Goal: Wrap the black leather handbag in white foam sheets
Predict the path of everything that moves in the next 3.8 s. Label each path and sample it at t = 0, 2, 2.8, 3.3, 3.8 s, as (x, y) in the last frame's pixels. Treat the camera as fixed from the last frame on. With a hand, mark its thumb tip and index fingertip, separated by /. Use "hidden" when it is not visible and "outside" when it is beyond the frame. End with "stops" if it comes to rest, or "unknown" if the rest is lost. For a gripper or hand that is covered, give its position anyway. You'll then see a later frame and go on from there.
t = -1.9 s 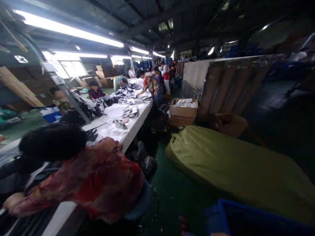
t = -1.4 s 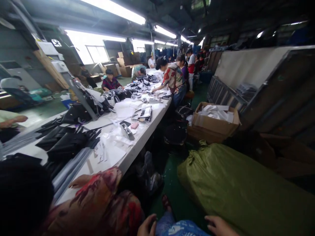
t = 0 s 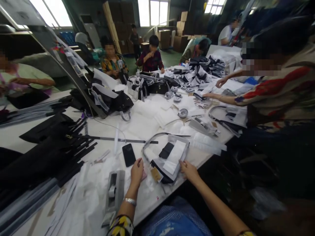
black handbag wrapped in foam with brown tag: (169, 158) (185, 151) (187, 166) (187, 165) (188, 161)
coiled strap in translucent wrap: (183, 113) (185, 116) (199, 154) (197, 152) (190, 148)
left hand: (143, 159)/(142, 159) (188, 149)/(183, 151) (199, 150)/(186, 144) (202, 151)/(187, 145) (197, 150)/(183, 149)
right hand: (179, 160)/(180, 163) (179, 112)/(180, 110) (194, 152)/(180, 140) (195, 149)/(184, 149) (190, 153)/(177, 137)

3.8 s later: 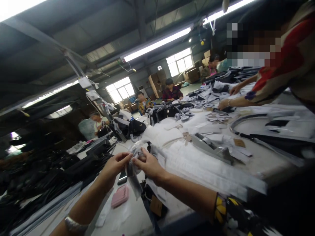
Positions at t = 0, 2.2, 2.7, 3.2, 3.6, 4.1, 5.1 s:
black handbag wrapped in foam with brown tag: (154, 180) hidden hidden hidden (144, 181) (145, 191) (142, 191)
coiled strap in translucent wrap: (138, 154) hidden hidden hidden (128, 162) (132, 161) (133, 159)
strip of clear tape: hidden hidden hidden (172, 131) (168, 160) (137, 163) (131, 160)
right hand: (132, 158)/(139, 146) (202, 132)/(200, 132) unknown

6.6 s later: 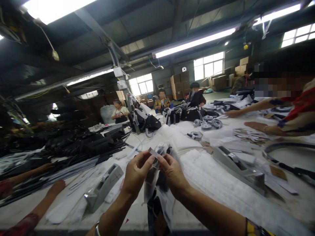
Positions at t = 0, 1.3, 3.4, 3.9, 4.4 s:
black handbag wrapped in foam with brown tag: (161, 193) (162, 194) (169, 192) hidden hidden
left hand: (155, 156)/(154, 152) (157, 162)/(154, 154) (158, 162)/(154, 160) unknown

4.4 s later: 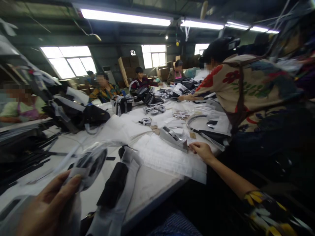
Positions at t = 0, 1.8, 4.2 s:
black handbag wrapped in foam with brown tag: hidden (110, 217) (156, 89)
strip of clear tape: (188, 138) (99, 172) hidden
right hand: (188, 144)/(190, 147) (96, 175)/(108, 150) (156, 88)/(159, 89)

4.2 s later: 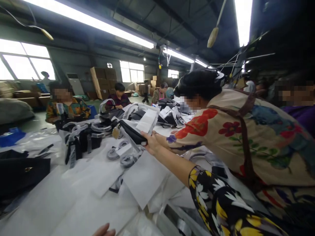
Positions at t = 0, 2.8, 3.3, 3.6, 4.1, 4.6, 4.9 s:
black leather handbag with gold clasp: hidden (121, 106) outside hidden hidden hidden hidden
right hand: (140, 131)/(144, 129) (127, 104)/(130, 105) outside unknown

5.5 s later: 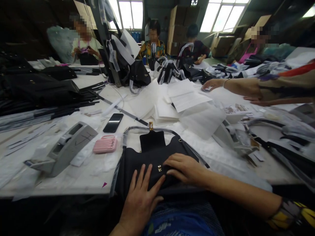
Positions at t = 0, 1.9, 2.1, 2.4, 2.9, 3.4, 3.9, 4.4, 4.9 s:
black leather handbag with gold clasp: (157, 170) (155, 164) (155, 164) (155, 164) (155, 164) (156, 169) (156, 167) stops
white foam sheet: (188, 97) (172, 113) (185, 118) (183, 117) (181, 113) (155, 168) (156, 163) (159, 160) (158, 157)
right hand: (167, 174)/(163, 167) (199, 131)/(184, 128) (195, 145)/(183, 131) (178, 137)/(171, 119) (180, 123)/(176, 120) (168, 186)/(152, 172) (160, 183)/(149, 166) (163, 186)/(153, 165) (168, 170)/(157, 165)

